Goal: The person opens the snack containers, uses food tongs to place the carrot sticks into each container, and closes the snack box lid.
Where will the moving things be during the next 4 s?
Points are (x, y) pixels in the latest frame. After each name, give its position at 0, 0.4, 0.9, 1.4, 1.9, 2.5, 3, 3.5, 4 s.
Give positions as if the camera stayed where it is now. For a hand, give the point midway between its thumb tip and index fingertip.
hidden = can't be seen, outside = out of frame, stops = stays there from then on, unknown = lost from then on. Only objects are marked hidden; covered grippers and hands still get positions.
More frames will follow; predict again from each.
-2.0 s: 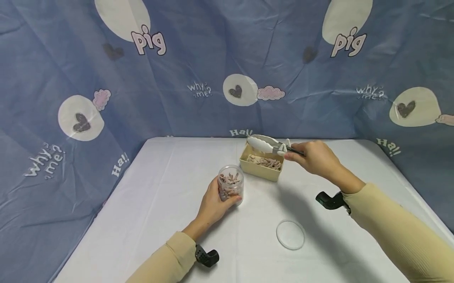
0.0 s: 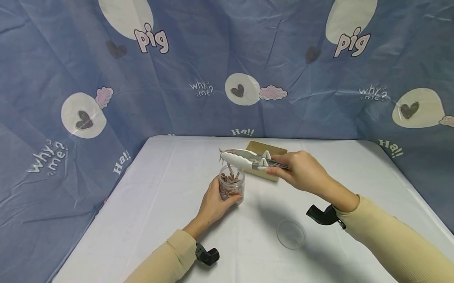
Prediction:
white and steel food tongs: (270, 163) (270, 166) (271, 169) (272, 170) (271, 172) (274, 168) (285, 164) (309, 165) (338, 183)
small bunch of dried carrot sticks: (227, 160) (226, 164) (227, 167) (228, 170) (229, 177) hidden hidden hidden hidden
right hand: (263, 165) (262, 168) (263, 171) (266, 172) (264, 174) (267, 171) (279, 168) (305, 171) (334, 185)

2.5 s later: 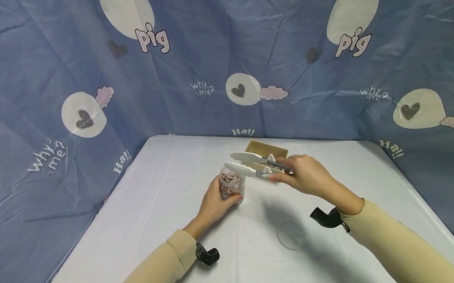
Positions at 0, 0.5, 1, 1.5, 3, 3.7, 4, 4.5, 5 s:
white and steel food tongs: (275, 167) (286, 164) (310, 165) (339, 183) (347, 198) stops
clear round plastic lid: (291, 235) (291, 235) (291, 235) (291, 235) (291, 235) (291, 235) (290, 235) (288, 232) (278, 195)
right hand: (267, 171) (280, 168) (305, 172) (335, 185) (326, 190) (273, 230) (273, 235) (272, 231) (260, 192)

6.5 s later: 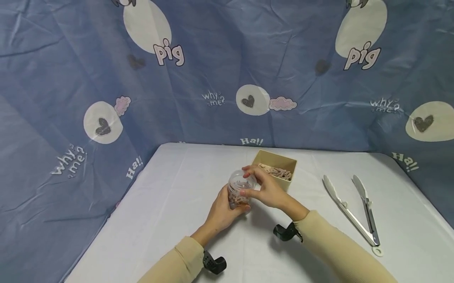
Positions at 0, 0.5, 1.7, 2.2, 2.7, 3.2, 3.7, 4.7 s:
right hand: (238, 185) (235, 184) (231, 181) stops

